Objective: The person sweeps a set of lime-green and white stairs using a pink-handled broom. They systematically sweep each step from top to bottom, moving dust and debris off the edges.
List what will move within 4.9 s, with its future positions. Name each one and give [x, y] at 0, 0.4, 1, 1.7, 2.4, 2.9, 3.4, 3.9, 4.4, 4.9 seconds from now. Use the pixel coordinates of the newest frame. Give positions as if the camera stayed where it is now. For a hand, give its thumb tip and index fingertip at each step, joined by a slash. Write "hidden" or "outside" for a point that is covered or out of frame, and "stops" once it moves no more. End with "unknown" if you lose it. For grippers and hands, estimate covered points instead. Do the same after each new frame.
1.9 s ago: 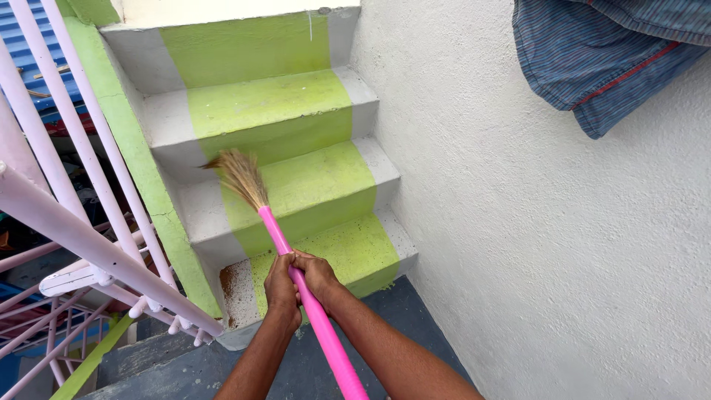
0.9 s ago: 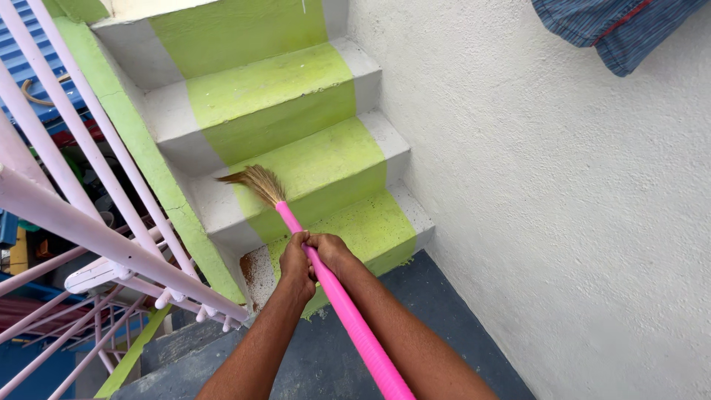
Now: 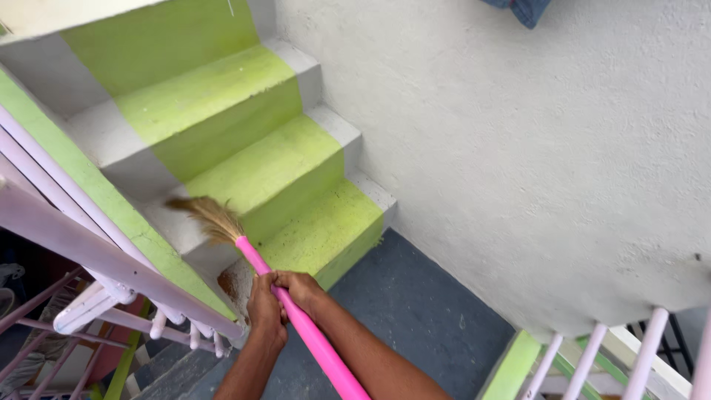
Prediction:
pink-handled grass broom: [283, 296] [270, 315] [270, 330] [389, 281] [367, 286] [378, 279] [384, 270] [392, 256] [399, 266] [367, 252]
left hand: [272, 269]/[272, 269] [260, 297]/[265, 297] [272, 324]/[256, 329] [394, 294]/[382, 282] [371, 269]/[364, 266] [381, 267]/[383, 269] [386, 264]/[389, 267] [390, 251]/[392, 262] [384, 250]/[384, 248] [359, 224]/[368, 235]
right hand: [279, 281]/[268, 281] [267, 301]/[258, 302] [278, 319]/[267, 318] [399, 294]/[393, 285] [373, 270]/[365, 267] [383, 268]/[378, 265] [387, 263]/[384, 257] [396, 253]/[393, 245] [398, 256]/[392, 262] [363, 231]/[357, 237]

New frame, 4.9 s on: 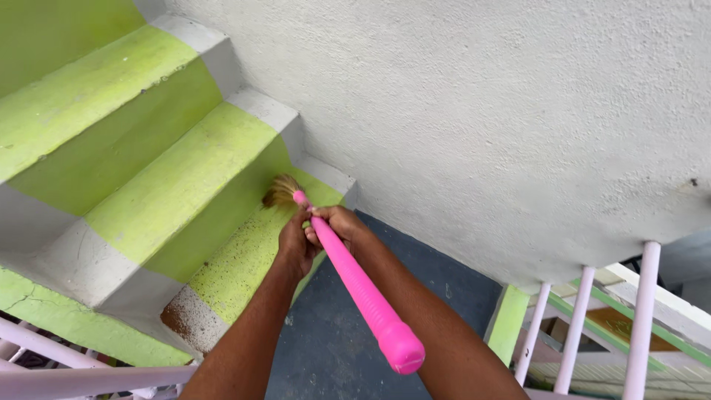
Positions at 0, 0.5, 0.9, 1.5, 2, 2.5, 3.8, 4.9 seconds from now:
pink-handled grass broom: [322, 230] [345, 251] [344, 243] [336, 270] [298, 276] [277, 295] [241, 274] [178, 226]
left hand: [302, 200]/[317, 210] [327, 250]/[333, 227] [337, 254]/[336, 227] [338, 284]/[325, 250] [288, 292]/[281, 260] [266, 305]/[256, 280] [235, 283]/[219, 263] [193, 245]/[175, 229]
right hand: [315, 205]/[308, 214] [338, 235]/[336, 248] [338, 231]/[336, 245] [327, 253]/[327, 271] [292, 259]/[289, 276] [267, 283]/[265, 299] [233, 254]/[228, 273] [166, 240]/[163, 234]

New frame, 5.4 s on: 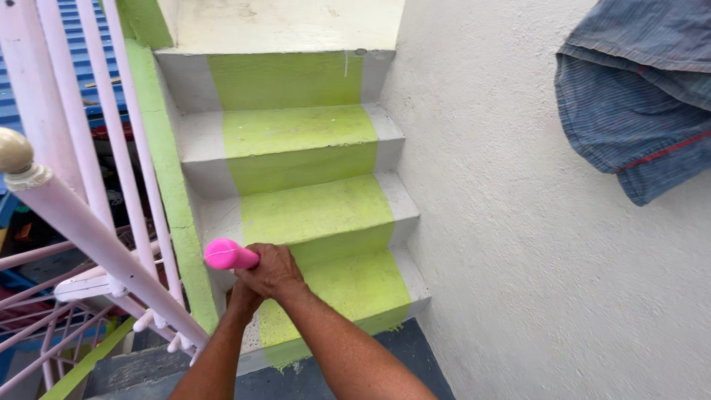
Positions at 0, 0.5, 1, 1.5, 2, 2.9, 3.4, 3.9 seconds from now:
pink-handled grass broom: [242, 260] [279, 230] [272, 287] [289, 306] [314, 280] [311, 283] [322, 299] [325, 301]
left hand: [278, 275]/[273, 266] [285, 260]/[281, 245] [285, 289]/[282, 279] [293, 314]/[282, 294] [316, 288]/[300, 270] [319, 297]/[296, 282] [328, 311]/[299, 293] [333, 306]/[308, 284]
right hand: [235, 273]/[245, 258] [271, 245]/[279, 245] [279, 296]/[274, 282] [285, 314]/[283, 304] [311, 285]/[303, 284] [312, 297]/[310, 293] [325, 307]/[321, 308] [329, 311]/[325, 310]

